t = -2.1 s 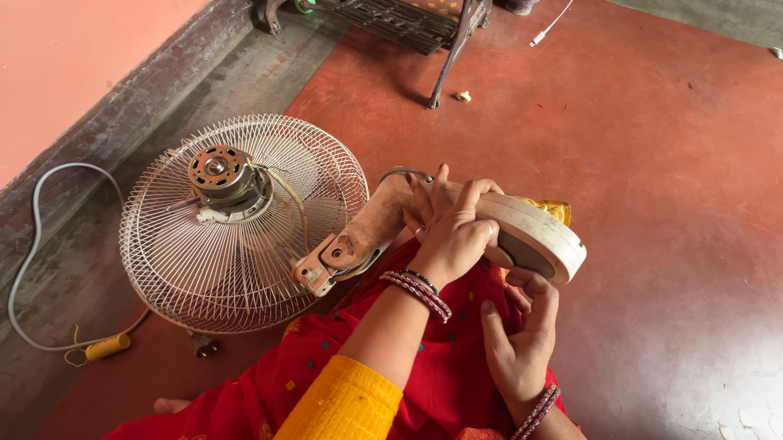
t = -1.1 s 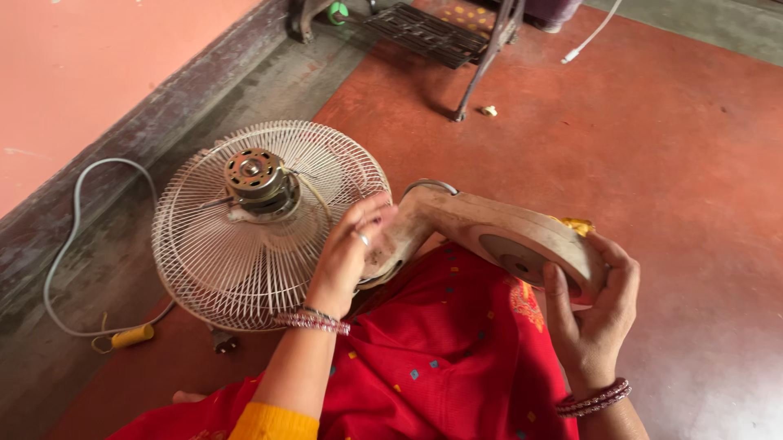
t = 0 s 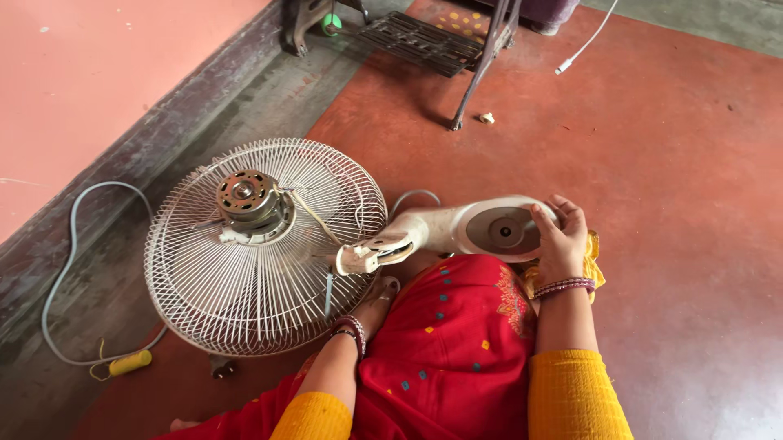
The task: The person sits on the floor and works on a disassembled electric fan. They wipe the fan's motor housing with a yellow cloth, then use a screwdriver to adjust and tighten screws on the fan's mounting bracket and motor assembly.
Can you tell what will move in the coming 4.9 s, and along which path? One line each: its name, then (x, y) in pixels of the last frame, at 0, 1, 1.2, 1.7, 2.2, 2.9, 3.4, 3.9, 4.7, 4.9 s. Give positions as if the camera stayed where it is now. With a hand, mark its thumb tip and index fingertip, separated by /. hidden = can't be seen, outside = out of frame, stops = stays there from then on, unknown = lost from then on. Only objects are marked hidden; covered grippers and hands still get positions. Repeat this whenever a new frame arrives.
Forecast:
yellow cloth: (587, 266) (587, 266) (587, 266) (587, 266) (587, 266) (587, 266) (587, 266) (587, 266) (557, 280) (553, 245)
round cream plastic cap: hidden (382, 273) (390, 272) (364, 280) (351, 289) (461, 188) (451, 211) stops
left hand: (388, 287)/(385, 277) (388, 323)/(380, 287) (388, 328)/(381, 288) (378, 317)/(369, 292) (364, 304)/(360, 290) (357, 294)/(340, 266) (356, 298)/(346, 261) (356, 303)/(309, 265) (349, 304)/(340, 291) (341, 299)/(338, 289)
right hand: (537, 206)/(554, 197) (411, 274)/(408, 245) (389, 293)/(378, 259) (386, 281)/(379, 280) (373, 285)/(372, 296) (477, 184)/(470, 183) (499, 186)/(495, 185) (518, 222)/(546, 218) (568, 288)/(589, 274) (569, 240)/(585, 219)

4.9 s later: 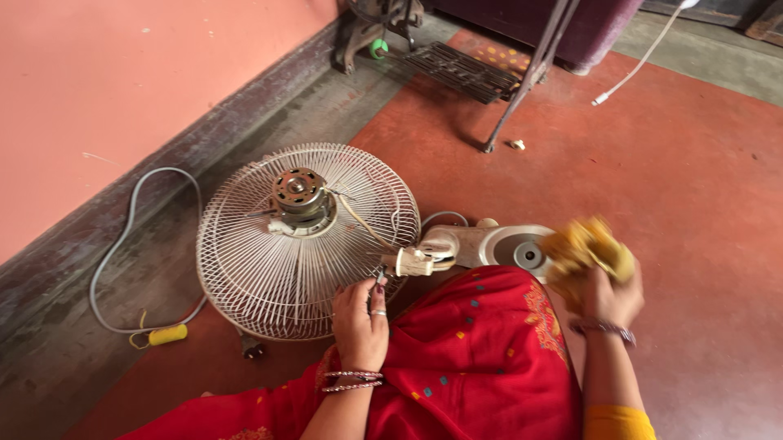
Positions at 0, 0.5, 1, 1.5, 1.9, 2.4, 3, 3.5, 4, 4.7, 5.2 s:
white plastic fan base with mounting arm: (471, 243) (481, 243) (498, 249) (508, 255) (476, 248) (483, 248) (475, 248) stops
yellow cloth: (587, 257) (387, 260) (405, 253) (424, 239) (356, 290) (396, 256) (363, 284) (373, 271) (362, 282) (367, 279) (357, 280)
left hand: (378, 292)/(376, 283) (364, 291)/(349, 267) (363, 289)/(345, 263) (353, 288)/(356, 270) (355, 297)/(348, 287) (354, 289)/(350, 281) (354, 291)/(350, 278) (363, 293)/(352, 275) (356, 290)/(338, 276) (347, 288)/(328, 277) (347, 287)/(331, 277)
right hand: (598, 261)/(615, 243) (412, 265)/(418, 235) (433, 267)/(419, 249) (445, 237)/(458, 207) (378, 311)/(356, 267) (418, 250)/(421, 215) (374, 299)/(351, 259) (386, 282)/(388, 242) (372, 308)/(359, 270) (381, 289)/(364, 268) (364, 300)/(348, 274)

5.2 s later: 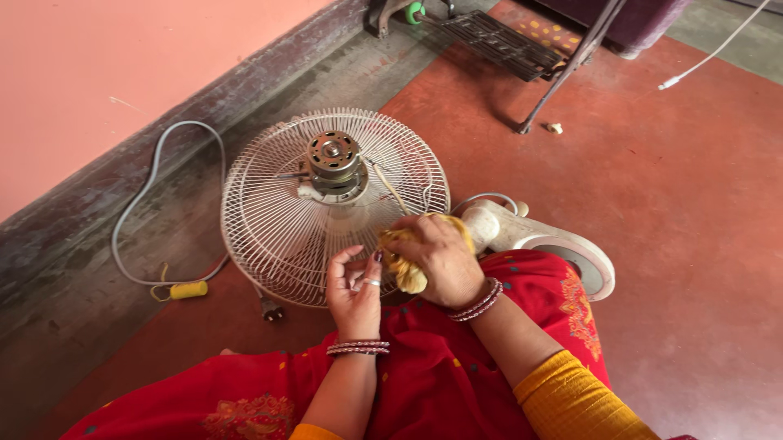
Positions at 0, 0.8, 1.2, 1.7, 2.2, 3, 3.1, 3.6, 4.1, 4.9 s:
white plastic fan base with mounting arm: (509, 231) (474, 226) (523, 230) (527, 230) (535, 231) (533, 231) (539, 234) (528, 231) stops
yellow cloth: (409, 254) (508, 224) (449, 237) (456, 239) (463, 227) (461, 234) (464, 226) (448, 232) (453, 221) (455, 233)
left hand: (377, 261)/(361, 249) (414, 271)/(397, 246) (423, 281)/(401, 243) stops
right hand: (398, 275)/(384, 247) (509, 204)/(517, 186) (450, 256)/(448, 223) (467, 252)/(453, 228) (464, 245)/(470, 228) (461, 255)/(451, 227) (468, 241)/(467, 207) (448, 258)/(443, 218) (447, 243)/(464, 198) (455, 253)/(450, 222)

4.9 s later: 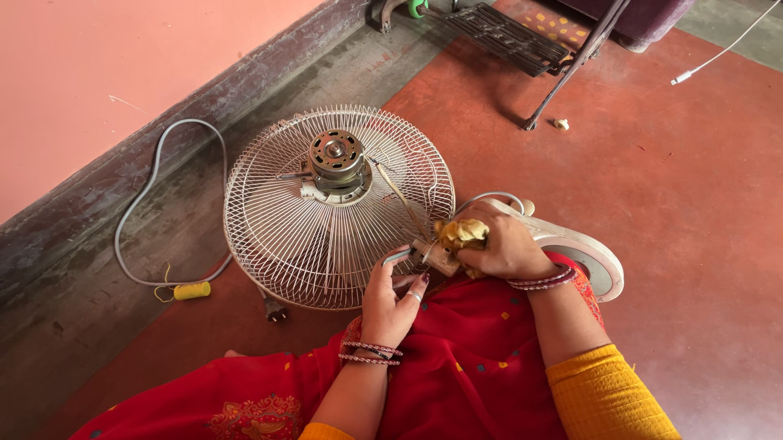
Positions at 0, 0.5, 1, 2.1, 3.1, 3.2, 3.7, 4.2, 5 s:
white plastic fan base with mounting arm: (536, 230) (555, 236) (479, 238) (520, 233) (533, 214) (526, 210) (446, 166) (178, 112) (260, 164)
yellow cloth: (462, 236) (477, 232) (491, 222) (657, 308) stops
left hand: (423, 280)/(406, 248) (423, 279)/(407, 248) (422, 280)/(406, 249) (429, 282)/(407, 246) (377, 269)/(365, 259) (369, 271)/(362, 265) (399, 297)/(391, 280) (344, 269)/(310, 222) (291, 252)/(296, 233)
right hand: (462, 254)/(456, 222) (483, 249)/(470, 222) (495, 237)/(501, 198) (581, 265)/(617, 251) (651, 200)/(726, 159) (636, 179)/(720, 132) (409, 75)/outside (39, 152)/outside (372, 258)/(379, 228)

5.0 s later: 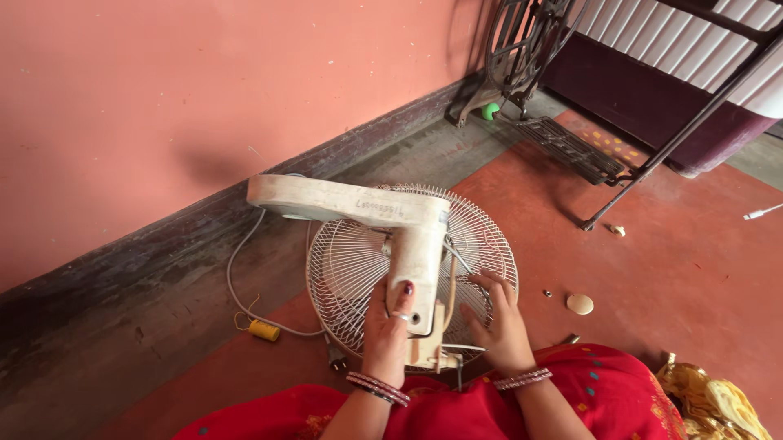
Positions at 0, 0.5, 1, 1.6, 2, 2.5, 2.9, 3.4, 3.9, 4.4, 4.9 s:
white plastic fan base with mounting arm: (391, 213) (388, 230) (336, 312) (340, 363) (357, 370) (404, 356) (405, 363) (409, 369) (403, 358) (390, 381) (398, 384)
left hand: (408, 289)/(405, 274) (420, 308)/(403, 277) (410, 339)/(403, 310) (378, 310)/(379, 280) (370, 297)/(379, 282) (370, 298)/(389, 286) (366, 302)/(388, 290) (387, 304)/(348, 267) (381, 274)/(364, 252) (412, 299)/(402, 278) (402, 273)/(369, 235)
right hand: (465, 306)/(474, 281) (509, 296)/(508, 276) (472, 332)/(482, 315) (450, 357)/(436, 335) (467, 255)/(471, 241) (401, 242)/(433, 202) (409, 248)/(421, 199) (415, 256)/(427, 196) (453, 321)/(442, 302) (390, 368)/(400, 290) (392, 364)/(407, 302)

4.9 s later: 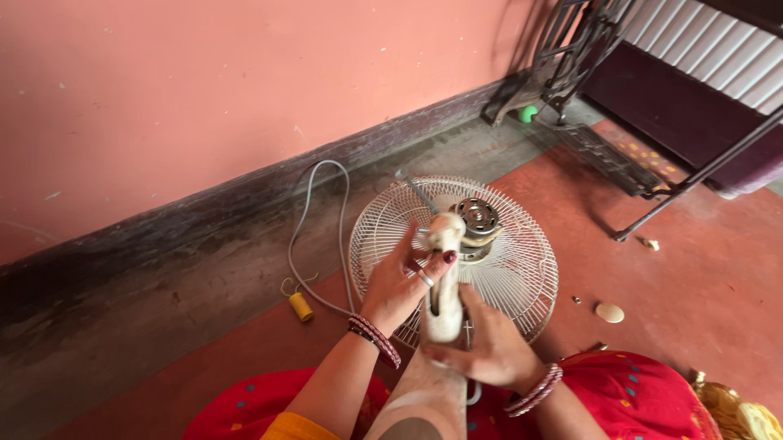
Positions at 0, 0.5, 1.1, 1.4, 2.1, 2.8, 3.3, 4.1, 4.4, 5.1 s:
white plastic fan base with mounting arm: (434, 373) (418, 362) (416, 359) (425, 364) (438, 369) (456, 381) (463, 381) (438, 347) (435, 346) (437, 331)
left hand: (446, 265)/(409, 227) (409, 262)/(383, 210) (399, 256)/(388, 232) (398, 255)/(381, 241) (437, 283)/(418, 277) (419, 279)/(432, 306) (411, 278)/(425, 294) (392, 229)/(402, 228) (399, 230)/(414, 229) (404, 231)/(411, 230)
right hand: (432, 352)/(447, 294) (406, 344)/(424, 297) (456, 245)/(489, 210) (438, 285)/(495, 239) (478, 264)/(509, 204) (503, 376)/(494, 326) (521, 437)/(518, 410) (473, 329)/(453, 315) (456, 338)/(432, 320) (449, 241)/(434, 236)

